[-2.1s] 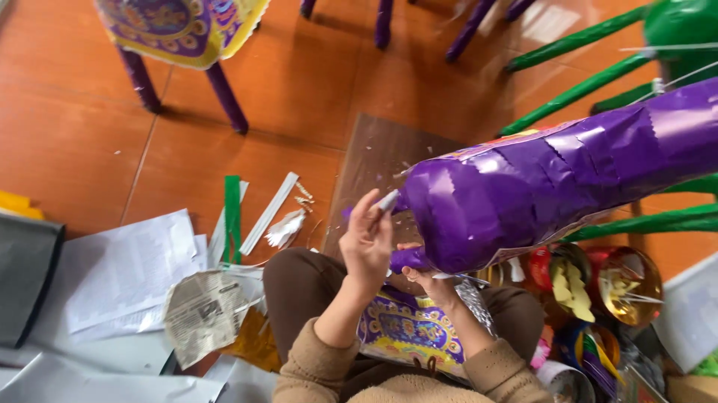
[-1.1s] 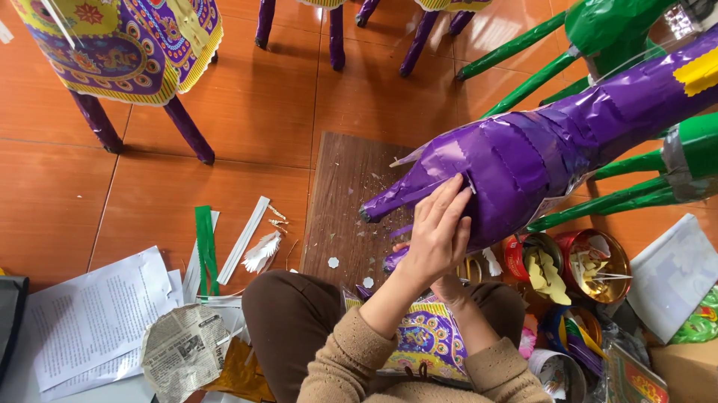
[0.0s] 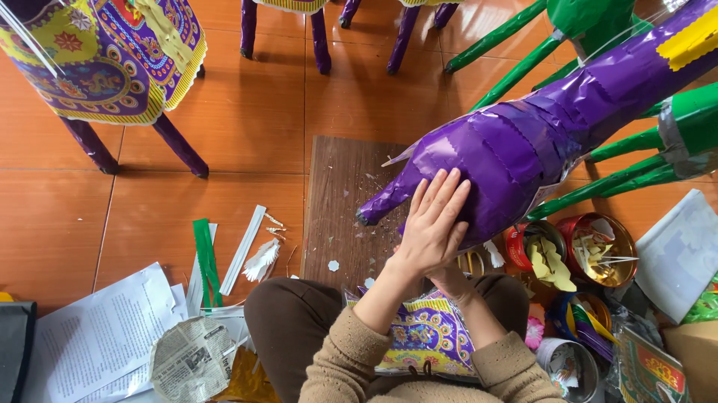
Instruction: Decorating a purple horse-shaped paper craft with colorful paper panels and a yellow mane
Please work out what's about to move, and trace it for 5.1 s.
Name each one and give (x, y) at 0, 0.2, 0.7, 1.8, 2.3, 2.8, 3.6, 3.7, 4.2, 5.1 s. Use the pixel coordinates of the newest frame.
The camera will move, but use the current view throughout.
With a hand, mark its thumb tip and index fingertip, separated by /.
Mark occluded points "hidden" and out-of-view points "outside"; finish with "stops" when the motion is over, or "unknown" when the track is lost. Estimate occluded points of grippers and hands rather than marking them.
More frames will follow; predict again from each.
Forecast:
purple paper horse with yellow mane: (516, 157) (512, 157) (502, 165) (394, 154) (383, 157) stops
left hand: (466, 223)/(469, 184) (468, 225)/(472, 184) (363, 236)/(370, 221) (348, 233)/(337, 220) (293, 235)/(284, 226) (205, 301)/(200, 300) (191, 380)/(184, 372) (194, 363)/(189, 361) (329, 267)/(327, 256) (313, 264)/(313, 258)
right hand: (418, 269)/(418, 248) (418, 271)/(417, 248) (388, 266)/(392, 251) (443, 227)/(450, 210) (470, 242)/(471, 237) (480, 258)/(482, 264) (485, 258)/(483, 269) (495, 263)/(495, 260) (588, 357)/(584, 358) outside

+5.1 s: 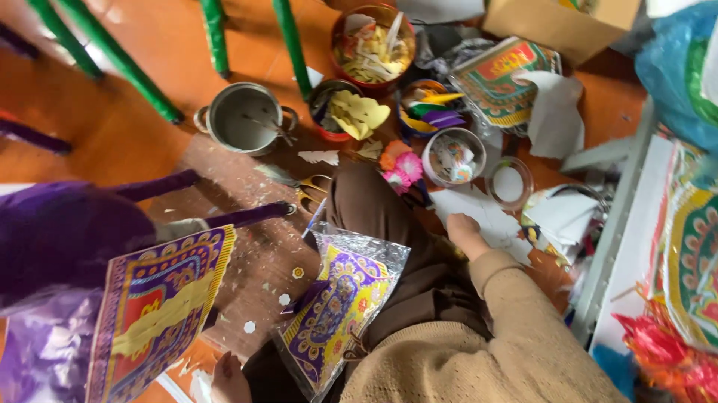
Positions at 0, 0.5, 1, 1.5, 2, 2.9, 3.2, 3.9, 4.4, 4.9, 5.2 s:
pink paper saddle panel with white back: (477, 213) (466, 206) (271, 278) (256, 317) (258, 292) (257, 300) (264, 293) (266, 293) (264, 292) (271, 286) (273, 285)
thin glue stick: hidden hidden hidden hidden (255, 162) (237, 297) (290, 326) (232, 311) (245, 300) (283, 256) (304, 233)
left hand: (232, 355)/(229, 351) (233, 360)/(232, 352) (283, 318)/(278, 298) (264, 334)/(254, 322) (260, 306)/(258, 300) (267, 315)/(261, 306) (261, 314)/(270, 311) (267, 308)/(275, 312) (259, 311)/(269, 315) (267, 309)/(276, 311) (270, 307)/(278, 310)
right hand: (458, 227)/(453, 229) (462, 221)/(460, 219) (271, 301)/(274, 301) (273, 116)/(277, 116) (286, 169)/(282, 170) (275, 295)/(260, 294) (316, 322)/(306, 321) (271, 303)/(255, 304) (275, 289)/(269, 290) (291, 247)/(289, 248) (310, 228)/(307, 230)

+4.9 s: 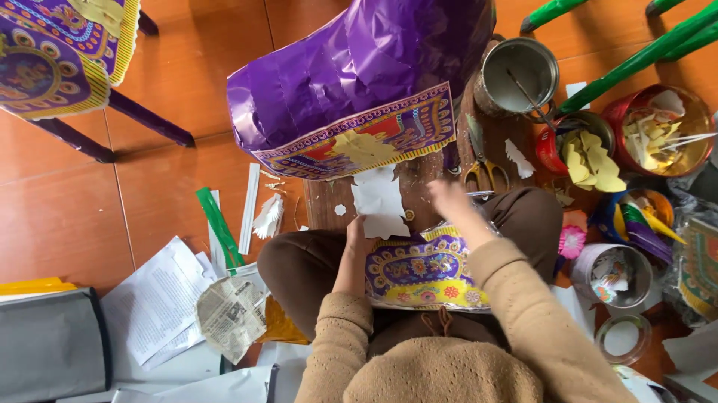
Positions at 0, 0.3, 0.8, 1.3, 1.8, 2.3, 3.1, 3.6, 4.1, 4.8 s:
pink paper saddle panel with white back: (379, 201) (378, 202) (378, 195) (383, 203) (390, 211) (373, 201) (311, 78) (318, 90) (315, 96) (310, 97)
thin glue stick: (422, 196) (449, 197) hidden hidden hidden hidden hidden hidden hidden hidden
left hand: (364, 213)/(358, 220) (363, 214)/(357, 220) (366, 205)/(364, 211) (369, 202)/(371, 208) (375, 217)/(383, 222) (314, 228)/(312, 222) (256, 101)/(252, 81) (269, 106)/(248, 78) (271, 107)/(241, 74) (307, 166)/(260, 82)
right hand: (426, 195)/(422, 193) (457, 200)/(453, 198) (456, 239)/(456, 242) (510, 252)/(498, 248) (469, 186)/(464, 159) (371, 232)/(363, 207) (323, 70)/(321, 62) (255, 76)/(258, 64) (224, 36)/(276, 47) (337, 167)/(296, 112)

